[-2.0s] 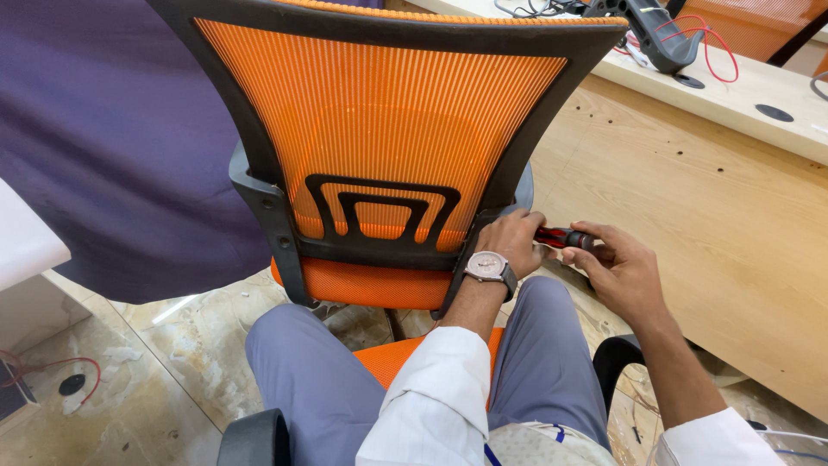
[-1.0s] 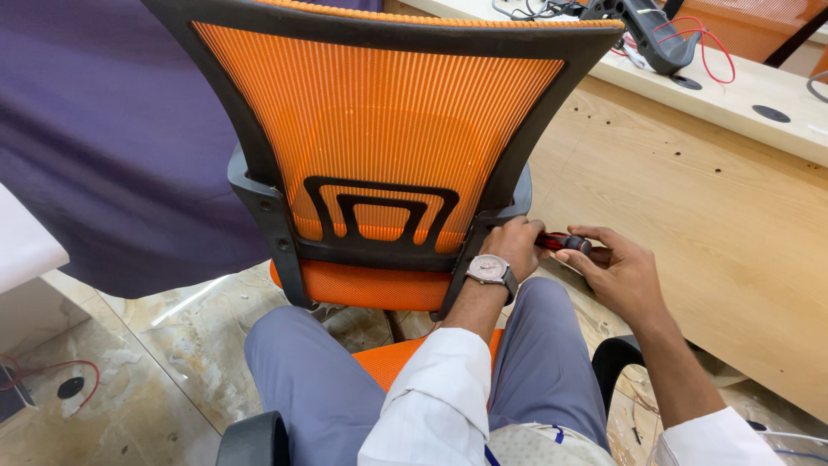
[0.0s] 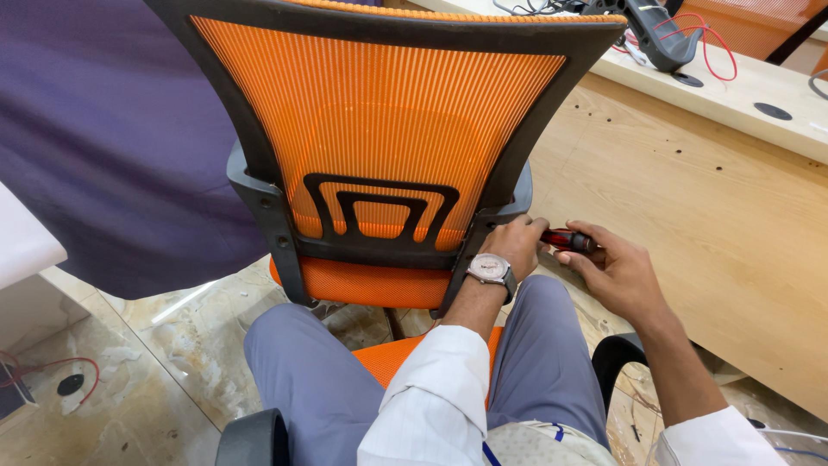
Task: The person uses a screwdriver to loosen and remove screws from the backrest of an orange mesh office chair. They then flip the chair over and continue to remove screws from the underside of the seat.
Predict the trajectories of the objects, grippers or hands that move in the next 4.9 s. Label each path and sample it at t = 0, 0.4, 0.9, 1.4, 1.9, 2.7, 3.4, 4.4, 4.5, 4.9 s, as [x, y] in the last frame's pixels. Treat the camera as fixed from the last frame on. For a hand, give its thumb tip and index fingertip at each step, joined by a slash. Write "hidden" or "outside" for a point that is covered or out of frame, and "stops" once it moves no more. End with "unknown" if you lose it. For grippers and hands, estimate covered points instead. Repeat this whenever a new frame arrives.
red and black screwdriver: [556, 238] [559, 240] [556, 224] [544, 219] [546, 236] [551, 237] [561, 234] [521, 251] [517, 251] [504, 256]
orange mesh office chair: [380, 193] [380, 193] [380, 193] [380, 193] [380, 193] [380, 193] [380, 193] [377, 195] [374, 195] [372, 177]
left hand: [545, 245]/[544, 228] [538, 246]/[549, 229] [515, 237]/[518, 217] [512, 237]/[511, 215] [504, 237]/[512, 230] [533, 241]/[532, 231] [486, 243]/[462, 207] [475, 262]/[461, 200] [476, 266]/[457, 199] [431, 265]/[430, 195]
right hand: [563, 257]/[571, 227] [559, 255]/[577, 237] [588, 241]/[589, 220] [571, 236]/[567, 213] [580, 252]/[578, 232] [560, 252]/[576, 232] [591, 191]/[590, 189] [504, 193]/[518, 201] [499, 196]/[512, 202] [486, 195]/[499, 208]

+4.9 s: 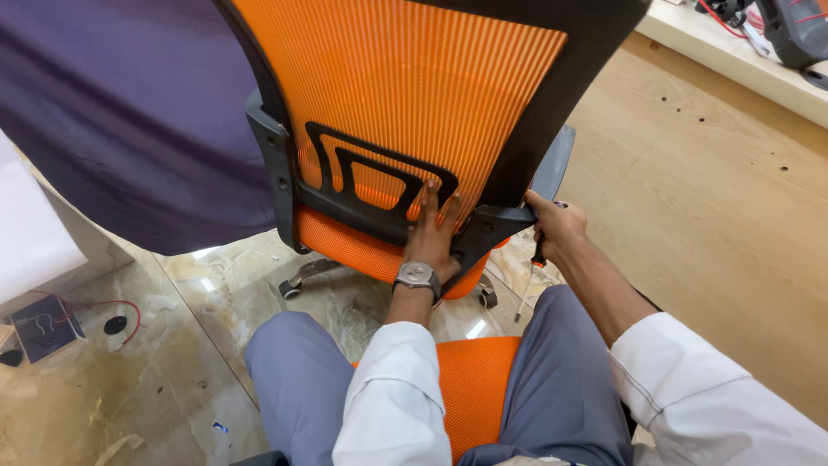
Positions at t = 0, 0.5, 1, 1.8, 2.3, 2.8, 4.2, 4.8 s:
red and black screwdriver: [537, 261] [542, 248] [514, 242] [518, 247] [570, 240] [578, 237] [430, 286] [448, 294]
orange mesh office chair: [395, 162] [384, 173] [378, 170] [432, 143] [425, 147] [417, 148] [317, 163] [307, 177]
orange seat cushion with black underside: hidden hidden hidden [484, 84] [484, 84] [484, 84] [363, 139] [360, 154]
left hand: [454, 262]/[459, 186] [493, 267]/[443, 215] [464, 257]/[436, 212] [420, 208]/[398, 177] [520, 210]/[524, 164] [487, 213]/[497, 177] [370, 207]/[341, 208] [371, 243]/[329, 234]
right hand: [524, 191]/[539, 207] [524, 183]/[537, 193] [519, 173]/[505, 177] [509, 170]/[500, 198] [543, 185]/[563, 185] [530, 201]/[545, 178] [448, 230]/[440, 233] [434, 225]/[426, 229]

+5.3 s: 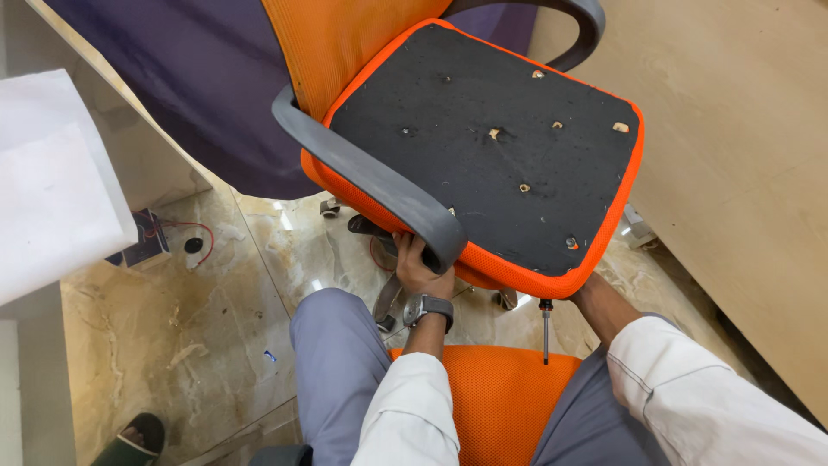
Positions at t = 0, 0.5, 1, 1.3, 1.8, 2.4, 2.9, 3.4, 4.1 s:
red and black screwdriver: [546, 313] [572, 319] [561, 333] [555, 340] [584, 336] [682, 165] [703, 183] [700, 214] [720, 241]
orange mesh office chair: [420, 136] [456, 128] [465, 119] [475, 123] [483, 108] [501, 107] [524, 121] stops
orange seat cushion with black underside: [489, 145] [511, 160] [522, 160] [520, 175] [507, 199] [527, 209] [546, 211] [536, 230] [524, 246]
left hand: [450, 246]/[430, 221] [425, 240]/[399, 227] [553, 249]/[476, 217] [523, 233]/[446, 203] [492, 237]/[457, 193] [490, 212]/[441, 183] [470, 189]/[422, 168] [598, 273]/[596, 233] [634, 304]/[624, 286]
right hand: [536, 230]/[525, 231] [577, 255]/[564, 255] [582, 213]/[564, 215] [570, 253]/[550, 262] [577, 311]/[576, 306] [648, 179]/[670, 176] [682, 190]/[705, 199] [678, 224]/[707, 244] [734, 233]/[779, 194]

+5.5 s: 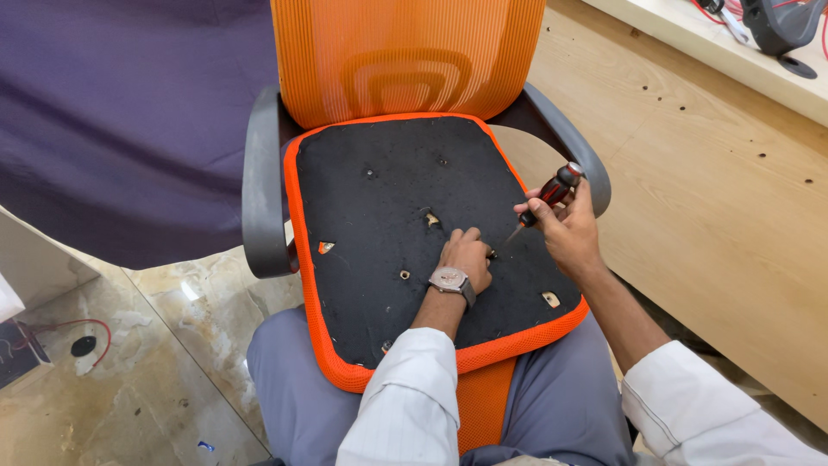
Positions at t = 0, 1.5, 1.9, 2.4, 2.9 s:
left hand: [485, 266]/[487, 258] [499, 255]/[497, 249] stops
right hand: [534, 200]/[554, 175] [543, 203]/[584, 168] [546, 209]/[575, 168] [548, 199]/[564, 168] [546, 194]/[563, 174]

